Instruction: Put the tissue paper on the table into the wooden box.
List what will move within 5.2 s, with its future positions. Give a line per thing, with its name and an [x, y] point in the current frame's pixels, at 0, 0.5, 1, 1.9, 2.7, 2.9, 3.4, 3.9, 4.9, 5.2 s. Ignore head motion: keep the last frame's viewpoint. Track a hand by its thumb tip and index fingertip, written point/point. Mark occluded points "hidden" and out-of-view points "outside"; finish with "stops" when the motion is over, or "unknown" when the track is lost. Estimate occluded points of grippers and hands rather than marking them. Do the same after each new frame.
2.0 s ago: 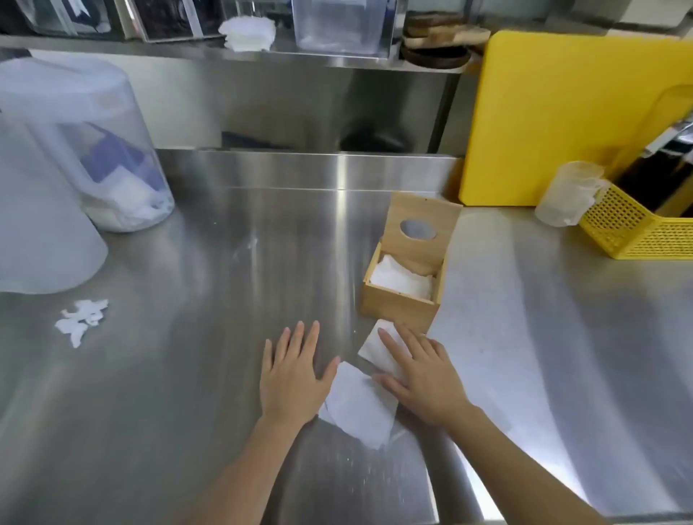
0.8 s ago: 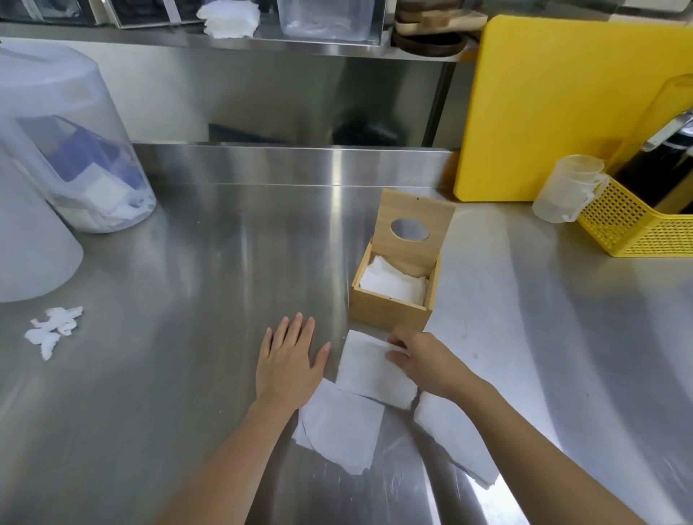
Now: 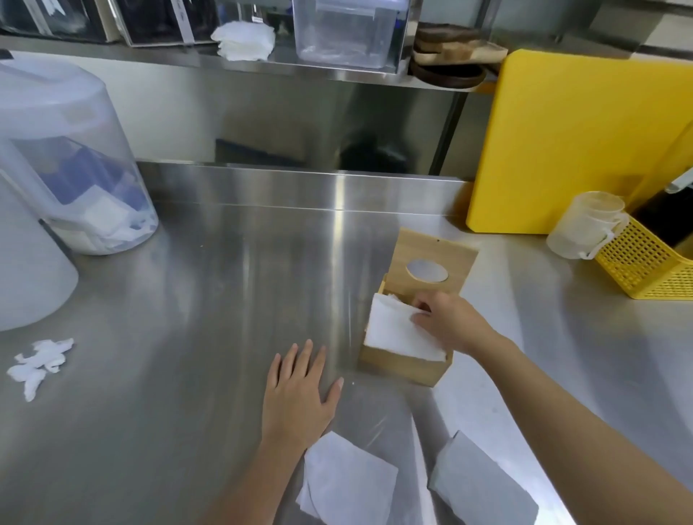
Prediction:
white tissue sheet: [403, 328] [396, 321] [391, 319] [407, 325] hidden hidden hidden hidden hidden hidden
white tissue sheet: [349, 482] [349, 482] [349, 482] [350, 485] [399, 323] [396, 321] [396, 320] [407, 324] [407, 324] hidden
white tissue sheet: [482, 485] [482, 485] [482, 485] [482, 485] [482, 485] [482, 485] [482, 485] [482, 485] [430, 404] [410, 339]
left hand: [336, 380]/[320, 354] [336, 378]/[320, 356] [337, 377]/[322, 347] [335, 389]/[319, 353] [355, 374]/[343, 343] [354, 374]/[343, 342] [354, 374]/[343, 342] [384, 407]/[363, 365] [338, 363]/[328, 328] [339, 362]/[329, 328]
right hand: [418, 312]/[422, 319] [421, 314]/[419, 301] [404, 319]/[401, 311] [351, 448]/[359, 451] [409, 309]/[415, 313] [408, 312]/[408, 295] [413, 326]/[406, 312] [483, 391]/[484, 383] [428, 386]/[431, 372] [413, 321]/[414, 313]

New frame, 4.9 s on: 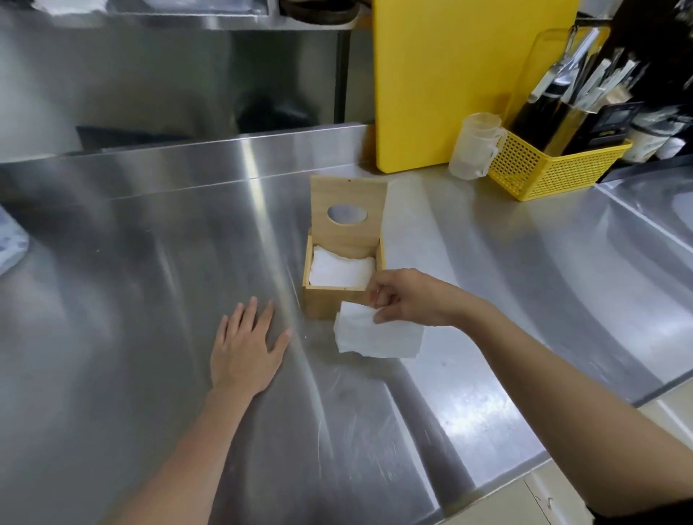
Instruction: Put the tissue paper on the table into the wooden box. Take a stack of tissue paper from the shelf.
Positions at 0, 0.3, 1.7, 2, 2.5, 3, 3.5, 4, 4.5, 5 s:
white tissue sheet: [377, 331] [345, 280] [319, 273] [317, 270] [331, 251] stops
stack of white tissues: [70, 5] [70, 5] [70, 5] [70, 5] [70, 5] [70, 5] [70, 5] outside outside [95, 33]
left hand: [287, 326]/[268, 297] [288, 326]/[269, 297] [287, 325]/[269, 297] [286, 324]/[268, 296] [225, 246]/[216, 241] outside outside outside/[38, 2] outside/[80, 28] [104, 56]/[125, 80]
right hand: [372, 318]/[371, 304] [346, 266]/[345, 258] [323, 283]/[311, 265] [324, 279]/[309, 263] [239, 191]/[230, 170] outside outside outside [84, 20]/[94, 17] [134, 49]/[133, 58]

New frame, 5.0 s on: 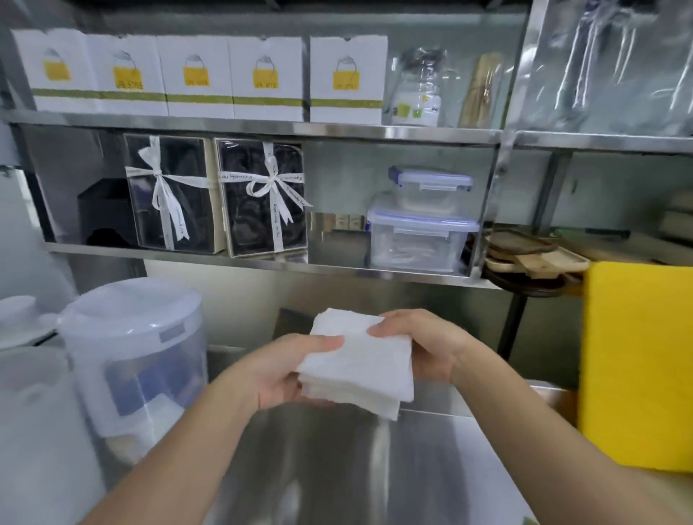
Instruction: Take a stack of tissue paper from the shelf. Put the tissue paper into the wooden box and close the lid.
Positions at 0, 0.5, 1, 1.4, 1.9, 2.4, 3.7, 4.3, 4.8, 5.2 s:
stack of white tissues: [358, 360] outside outside outside outside outside outside outside stops
left hand: [346, 346]/[350, 354] [486, 494]/[472, 489] outside outside outside outside outside [514, 502]/outside outside outside
right hand: [368, 335]/[361, 332] [536, 497]/[511, 482] outside outside outside outside outside outside outside outside

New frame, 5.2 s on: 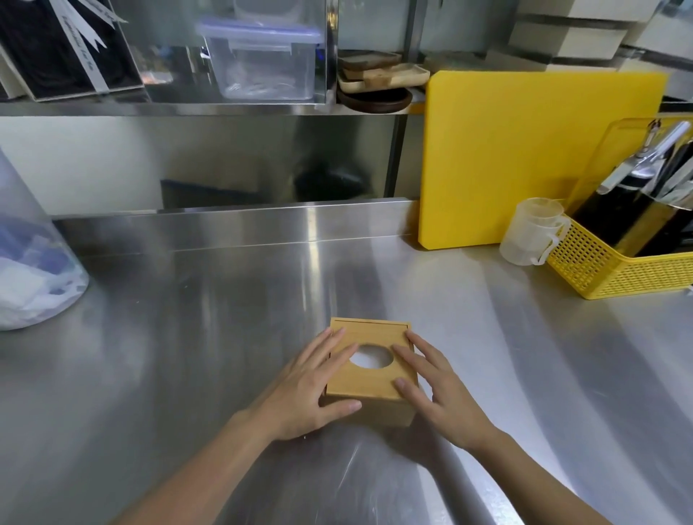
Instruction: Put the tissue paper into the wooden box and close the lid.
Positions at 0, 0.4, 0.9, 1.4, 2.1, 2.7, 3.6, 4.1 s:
left hand: [361, 403]/[360, 339] [361, 356]/[364, 347] [367, 344]/[367, 326] [375, 339]/[371, 334] [379, 343]/[373, 346] [371, 356]/[361, 356] [360, 347]/[351, 350] [344, 339]/[347, 339]
right hand: [394, 376]/[389, 340] [391, 377]/[387, 345] [384, 360]/[377, 345] [384, 357]/[375, 345] [373, 359]/[373, 342] [386, 363]/[374, 348] [382, 354]/[385, 352] [403, 329]/[401, 332]

